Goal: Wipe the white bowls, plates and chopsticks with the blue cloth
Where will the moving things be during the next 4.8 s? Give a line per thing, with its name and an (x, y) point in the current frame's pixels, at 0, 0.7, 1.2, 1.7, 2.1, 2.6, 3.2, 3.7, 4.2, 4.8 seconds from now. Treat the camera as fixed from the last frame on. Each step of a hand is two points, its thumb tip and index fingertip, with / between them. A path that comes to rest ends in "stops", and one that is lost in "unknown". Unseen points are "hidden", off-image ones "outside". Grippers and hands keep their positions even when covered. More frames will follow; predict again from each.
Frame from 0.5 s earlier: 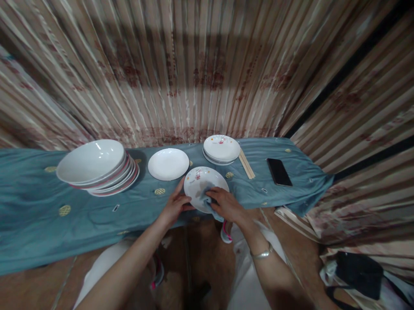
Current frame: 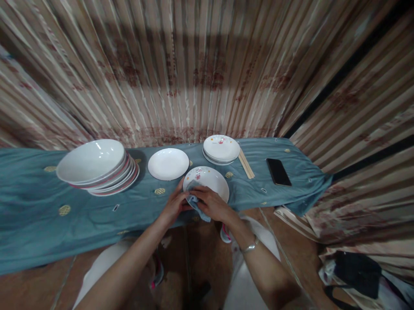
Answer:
blue cloth: (197, 205) (192, 189) (204, 177) (212, 191) (210, 199) (201, 201) (192, 182) (209, 179) (217, 189) (197, 201)
right hand: (197, 202)/(186, 196) (193, 190)/(187, 179) (205, 182)/(200, 173) (216, 191)/(210, 184) (213, 201)/(204, 192) (205, 201)/(193, 193) (195, 186)/(188, 172) (215, 179)/(211, 168) (222, 192)/(216, 189) (201, 200)/(194, 193)

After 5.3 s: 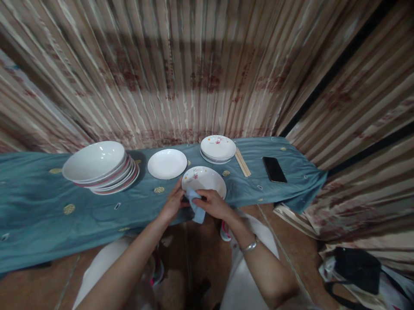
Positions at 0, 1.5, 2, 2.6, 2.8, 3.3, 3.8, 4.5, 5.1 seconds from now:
white plate with floral pattern: (204, 185) (201, 186) (205, 183) (204, 181) (202, 180) (195, 181) (198, 182) (201, 184) (205, 182)
blue cloth: (196, 206) (220, 180) (238, 172) (194, 170) (194, 166) (202, 170) (208, 178) (207, 185) (188, 181)
left hand: (188, 191)/(186, 178) (205, 207)/(211, 208) (205, 197)/(208, 198) (191, 180)/(193, 179) (186, 175)/(192, 174) (178, 174)/(186, 175) unknown
right hand: (193, 200)/(193, 203) (221, 177)/(219, 177) (242, 170)/(238, 172) (195, 186)/(190, 170) (194, 180)/(190, 165) (205, 171)/(205, 159) (213, 177)/(214, 165) (206, 193)/(207, 179) (186, 187)/(184, 175)

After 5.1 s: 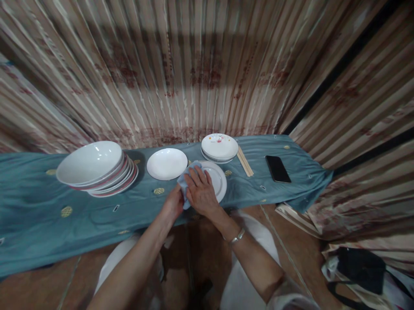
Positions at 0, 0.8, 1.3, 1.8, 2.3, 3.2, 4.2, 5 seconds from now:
blue cloth: (188, 182) (199, 173) (208, 177) (209, 184) (209, 194) (187, 194) (198, 180) (197, 195)
right hand: (187, 189)/(184, 176) (201, 167)/(203, 160) (212, 175)/(216, 165) (211, 187)/(221, 174) (204, 202)/(219, 188) (190, 207)/(183, 192) (201, 181)/(202, 169) (202, 201)/(201, 188)

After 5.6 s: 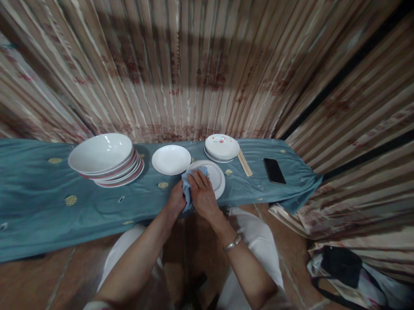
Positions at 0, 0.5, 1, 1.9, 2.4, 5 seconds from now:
blue cloth: (190, 183) (191, 171) (208, 173) (208, 198) (210, 204) hidden
left hand: (189, 178)/(191, 174) (193, 181)/(192, 175) (193, 184)/(193, 175) (193, 180)/(193, 171) (195, 179)/(196, 170) (194, 185)/(197, 185)
right hand: (192, 188)/(188, 175) (197, 168)/(196, 161) (217, 174)/(217, 166) (214, 205)/(219, 190) (219, 207)/(215, 196) unknown

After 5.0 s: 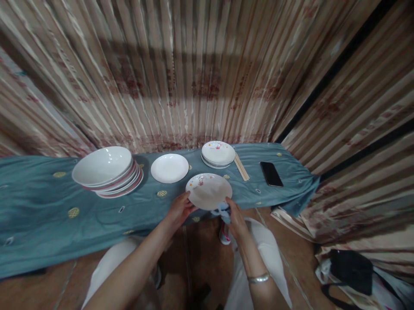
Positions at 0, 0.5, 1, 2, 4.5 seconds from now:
white plate with floral pattern: (209, 191) (207, 192) (207, 192) (208, 191) (220, 149)
blue cloth: hidden (223, 204) (211, 192) (215, 231) (228, 169)

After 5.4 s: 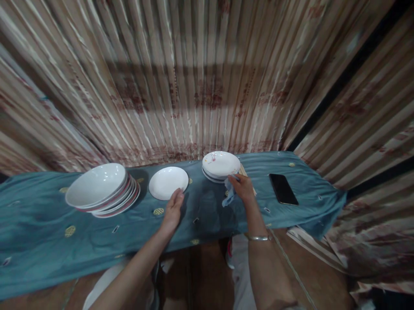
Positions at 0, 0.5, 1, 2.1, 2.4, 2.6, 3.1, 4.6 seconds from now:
blue cloth: (228, 192) (198, 199) hidden (190, 199) (192, 194) (188, 188) (170, 189) (198, 196)
plain white plate with dark rim: (169, 183) (169, 183) (171, 182) (182, 196) stops
left hand: (183, 194)/(182, 189) (160, 201)/(151, 194) (163, 196)/(161, 193) (170, 207)/(166, 196) (172, 207)/(166, 194) (172, 208)/(165, 193) stops
right hand: (229, 176)/(229, 183) (198, 182)/(198, 189) unknown

